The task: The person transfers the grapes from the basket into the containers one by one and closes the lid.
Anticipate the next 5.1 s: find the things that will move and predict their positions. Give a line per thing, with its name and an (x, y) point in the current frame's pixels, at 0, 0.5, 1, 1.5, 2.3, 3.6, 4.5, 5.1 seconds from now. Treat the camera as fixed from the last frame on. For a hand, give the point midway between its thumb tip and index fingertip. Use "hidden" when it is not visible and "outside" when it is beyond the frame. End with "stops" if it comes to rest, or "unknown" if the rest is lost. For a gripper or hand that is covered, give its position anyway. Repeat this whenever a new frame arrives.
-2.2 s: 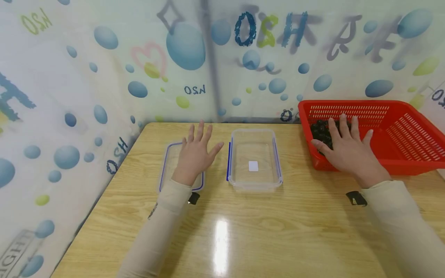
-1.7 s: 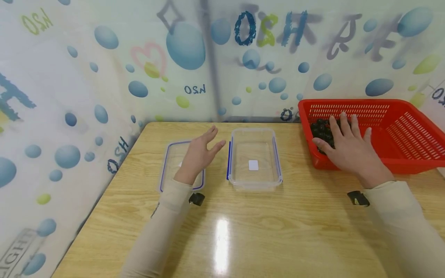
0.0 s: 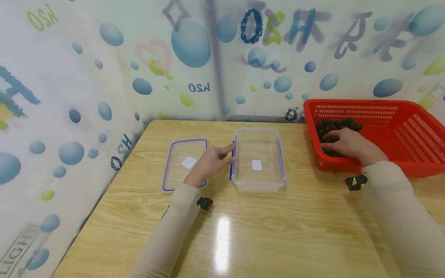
bunch of dark grapes: (332, 150) (333, 151) (332, 152) (335, 143) (306, 117) (250, 155) (253, 155) (250, 152)
right hand: (319, 142) (319, 152) (319, 153) (329, 138) (302, 111) (245, 151) (249, 155) (248, 148)

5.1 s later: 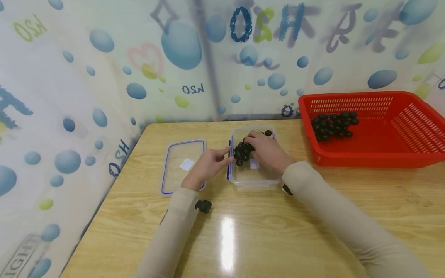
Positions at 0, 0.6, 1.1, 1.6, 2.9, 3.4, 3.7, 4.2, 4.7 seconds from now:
bunch of dark grapes: (334, 126) (334, 126) (334, 126) (334, 126) (322, 126) (332, 119) (338, 105) (315, 113) (270, 148)
right hand: (244, 147) (247, 150) (257, 137) unknown

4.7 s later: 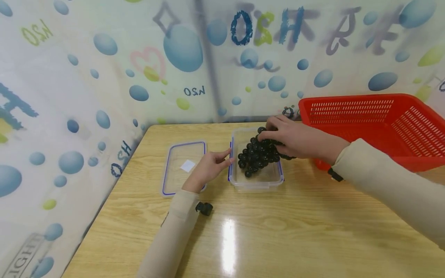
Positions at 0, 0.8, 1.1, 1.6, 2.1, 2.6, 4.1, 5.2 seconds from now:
bunch of dark grapes: (266, 148) (254, 161) (254, 161) (254, 161) (253, 161) (252, 161) (246, 163) hidden
left hand: (230, 154) (230, 154) (230, 154) (231, 153) (230, 154) (230, 154) (212, 145) (161, 162)
right hand: (265, 144) (250, 155) (251, 158) (247, 163) (244, 164) (240, 169) (232, 154) (204, 157)

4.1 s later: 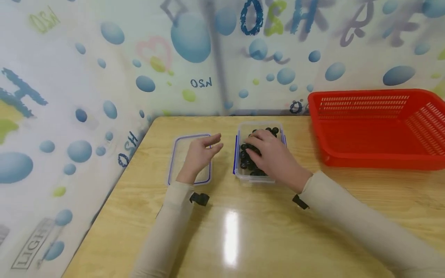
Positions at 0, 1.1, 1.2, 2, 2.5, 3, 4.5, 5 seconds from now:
clear plastic lid with blue seal: (188, 159) (192, 160) (192, 160) (190, 157) (193, 144) (216, 133) (273, 115) (272, 94)
left hand: (219, 139) (166, 154) (167, 155) (165, 154) (165, 140) (187, 130) (240, 111) (237, 99)
right hand: (239, 148) (210, 150) (211, 151) (208, 152) (210, 137) (234, 125) (297, 110) (299, 95)

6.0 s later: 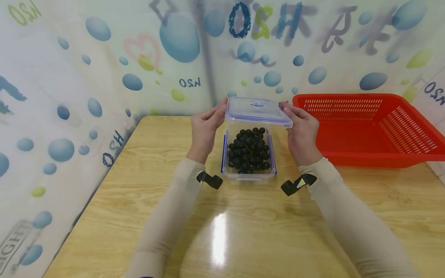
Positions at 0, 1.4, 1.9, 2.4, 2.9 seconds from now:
clear plastic lid with blue seal: (258, 110) (250, 147) stops
left hand: (222, 105) (226, 147) (226, 148) (221, 142) (221, 144)
right hand: (283, 103) (266, 140) (266, 141) (269, 144) (269, 140)

